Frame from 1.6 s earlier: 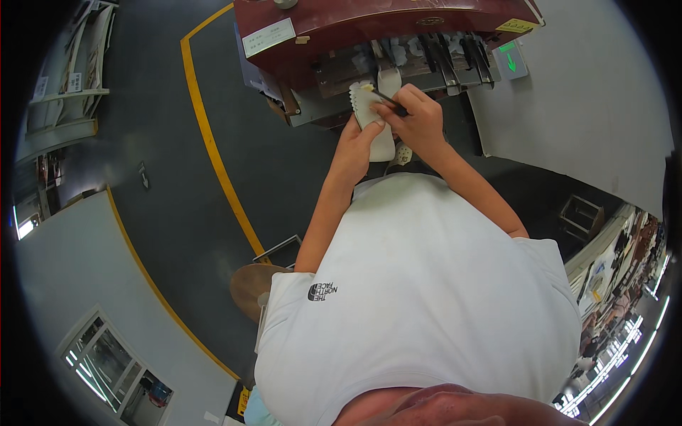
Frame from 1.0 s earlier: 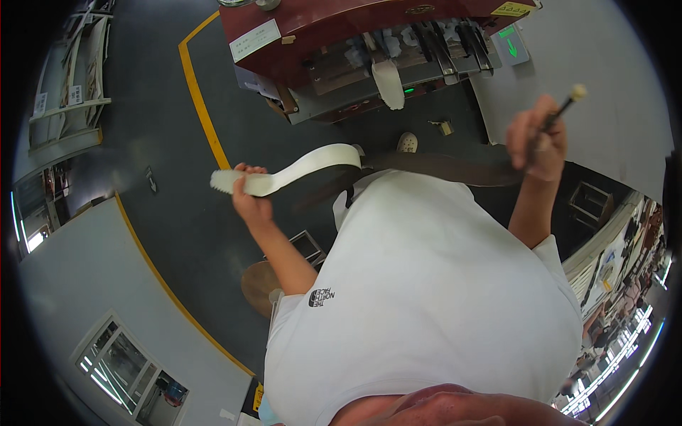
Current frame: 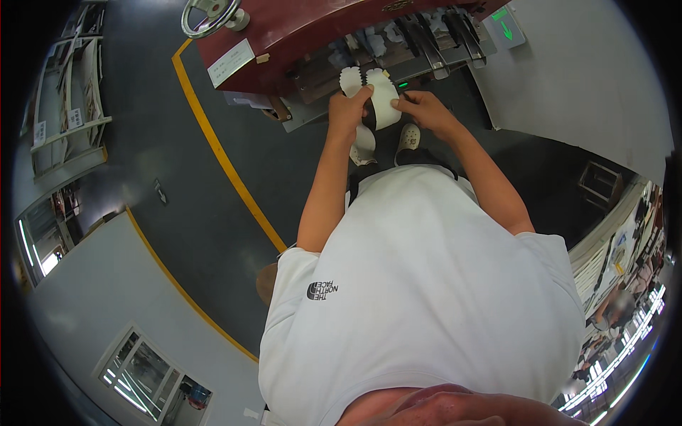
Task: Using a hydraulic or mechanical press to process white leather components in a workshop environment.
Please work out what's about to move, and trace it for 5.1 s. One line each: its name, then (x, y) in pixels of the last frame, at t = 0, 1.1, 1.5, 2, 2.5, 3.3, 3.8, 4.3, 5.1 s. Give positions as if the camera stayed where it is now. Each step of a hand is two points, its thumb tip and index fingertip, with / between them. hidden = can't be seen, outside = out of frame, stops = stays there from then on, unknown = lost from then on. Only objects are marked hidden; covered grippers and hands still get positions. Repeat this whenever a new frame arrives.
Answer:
dark hand tool with pale tip: (402, 94) (381, 58) (382, 64) (383, 57) hidden hidden hidden (378, 57) (489, 51)
white serrated leather strip: (384, 100) (379, 93) (376, 96) (380, 89) (380, 81) (384, 82) (383, 83) (370, 82) (370, 80)
white serrated leather strip: (356, 106) (355, 83) (351, 71) (356, 61) (366, 84) (368, 80) (366, 80) (356, 107) (470, 99)
left hand: (370, 89)/(369, 96) (370, 85)/(364, 95) (364, 77)/(354, 90) (364, 69)/(351, 78) (376, 86)/(372, 89) (378, 83)/(374, 86) (379, 84)/(376, 88) (348, 90)/(363, 99) (396, 160)/(393, 156)
right hand: (393, 102)/(401, 111) (377, 69)/(388, 77) (374, 73)/(387, 83) (375, 70)/(390, 77) (386, 59)/(383, 55) (385, 57)/(385, 54) (381, 56)/(382, 53) (385, 76)/(386, 68) (468, 68)/(463, 70)

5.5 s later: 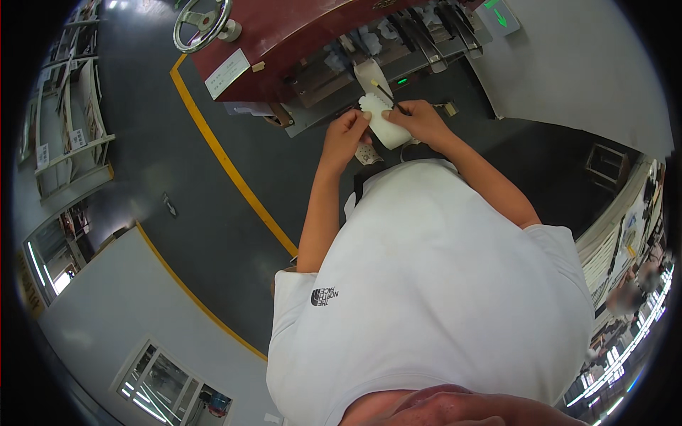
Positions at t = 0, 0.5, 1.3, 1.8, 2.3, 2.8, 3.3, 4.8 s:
dark hand tool with pale tip: (390, 98) (400, 80) (376, 68) (375, 64) (364, 70) (386, 69) (375, 54) hidden
white serrated leather strip: (386, 122) (391, 103) (377, 95) (373, 91) (369, 87) (376, 89) (378, 90) (386, 87)
left hand: (366, 111)/(372, 120) (364, 84)/(367, 94) (357, 73)/(361, 86) (362, 87)/(362, 88) (363, 89)/(365, 88) (362, 79)/(364, 88) (362, 72)/(355, 82) (380, 74)/(370, 80)
right hand: (386, 114)/(392, 123) (387, 87)/(387, 99) (374, 78)/(382, 89) (371, 73)/(379, 85) (371, 83)/(375, 78) (382, 79)/(388, 79) (373, 70)/(387, 76) (373, 59)/(375, 54)

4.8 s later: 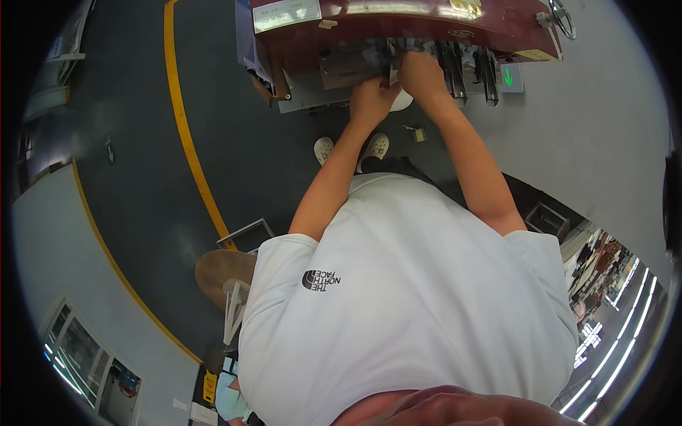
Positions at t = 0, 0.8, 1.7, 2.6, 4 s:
dark hand tool with pale tip: hidden (417, 235) (387, 340) (355, 345) (403, 380)
white serrated leather strip: (401, 99) (369, 93) hidden hidden hidden
stack of white leather strips: hidden (417, 360) (417, 360) (411, 352) (423, 381)
left hand: (402, 85)/(386, 86) (363, 119)/(359, 121) (433, 285)/(431, 282) (399, 349)/(397, 353) (428, 378)/(425, 377)
right hand: (403, 70)/(405, 65) (413, 235)/(406, 235) (390, 337)/(388, 334) (358, 344)/(356, 341) (410, 383)/(406, 378)

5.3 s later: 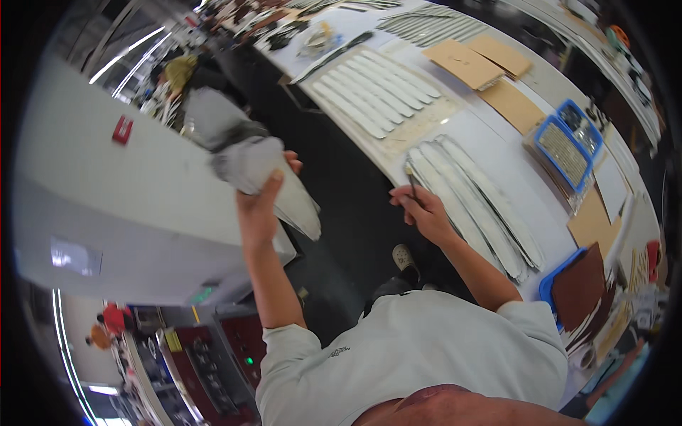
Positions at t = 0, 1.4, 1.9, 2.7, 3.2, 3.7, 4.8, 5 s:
dark hand tool with pale tip: (413, 189) (169, 345) (169, 335) (170, 315) (188, 349) (208, 384) hidden hidden
stack of white leather strips: (261, 176) (165, 362) (157, 354) (173, 338) (181, 368) (205, 398) (221, 404) (225, 404)
stack of white leather strips: hidden hidden (159, 363) (176, 359) (176, 373) stops
left hand: (280, 172)/(278, 153) (186, 350)/(182, 351) (170, 355)/(173, 349) (167, 366)/(170, 367) (176, 373)/(176, 375) (221, 391)/(223, 385) (230, 392)/(231, 388) (232, 391)/(234, 388)
right hand: (402, 201)/(395, 195) (178, 357)/(175, 350) (169, 347)/(169, 344) (181, 329)/(179, 325) (195, 359)/(195, 356) (212, 391)/(210, 385) (229, 379)/(233, 377) (228, 380)/(233, 378)

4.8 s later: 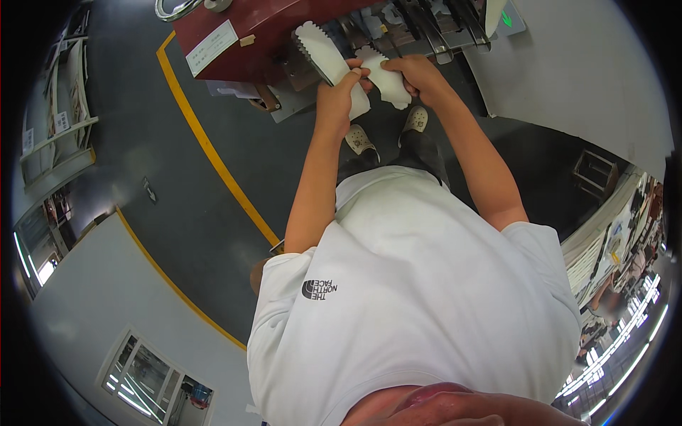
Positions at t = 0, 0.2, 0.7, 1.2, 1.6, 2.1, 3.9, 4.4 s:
dark hand tool with pale tip: hidden hidden (385, 57) (379, 43) (393, 47) hidden (374, 58) (390, 77)
stack of white leather strips: (334, 67) (332, 73) (338, 61) (337, 54) (329, 65) (349, 78) (337, 104) (329, 95)
white serrated leather strip: (386, 79) (384, 80) (377, 76) (375, 78) (372, 66) (376, 66) (362, 73) (368, 57)
left hand: (359, 72)/(360, 65) (354, 67)/(356, 65) (363, 69)/(360, 74) (361, 65)/(355, 70) (349, 67)/(347, 67) (368, 83)/(371, 77) (354, 108)/(365, 98) (341, 101)/(366, 97)
right hand: (385, 63)/(392, 74) (381, 60)/(388, 73) (374, 66)/(386, 77) (368, 55)/(383, 66) (385, 53)/(390, 47) (381, 42)/(375, 37) (368, 69)/(370, 57) (368, 92)/(375, 94)

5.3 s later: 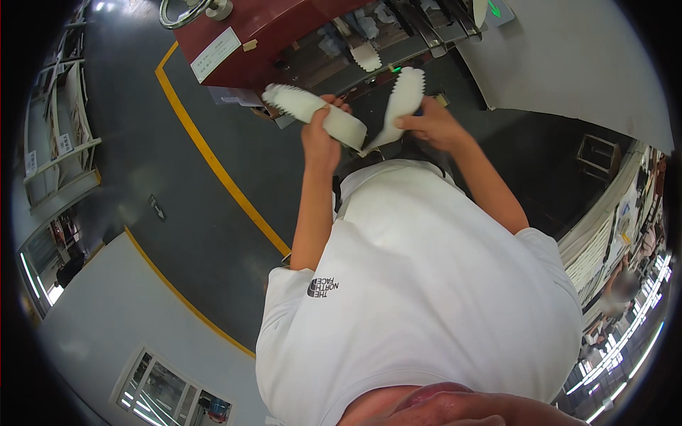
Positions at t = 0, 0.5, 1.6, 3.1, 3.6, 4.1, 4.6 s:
dark hand tool with pale tip: hidden hidden (375, 51) hidden hidden (356, 54) (386, 77)
stack of white leather strips: (317, 114) (292, 114) (334, 65) (343, 65) (338, 73) (348, 102) (333, 95)
white serrated leather strip: (401, 106) (449, 103) (391, 101) (376, 70) (374, 67) hidden hidden
left hand: (327, 106)/(332, 98) (312, 118)/(316, 103) (362, 69)/(361, 72) (365, 71)/(364, 74) (349, 71)/(356, 69) (369, 112)/(369, 105) (339, 87)/(357, 78)
right hand: (397, 124)/(395, 110) (456, 116)/(460, 111) (369, 64)/(381, 67) (378, 48)/(375, 45) (380, 39)/(377, 28) (349, 85)/(348, 68) (365, 83)/(373, 76)

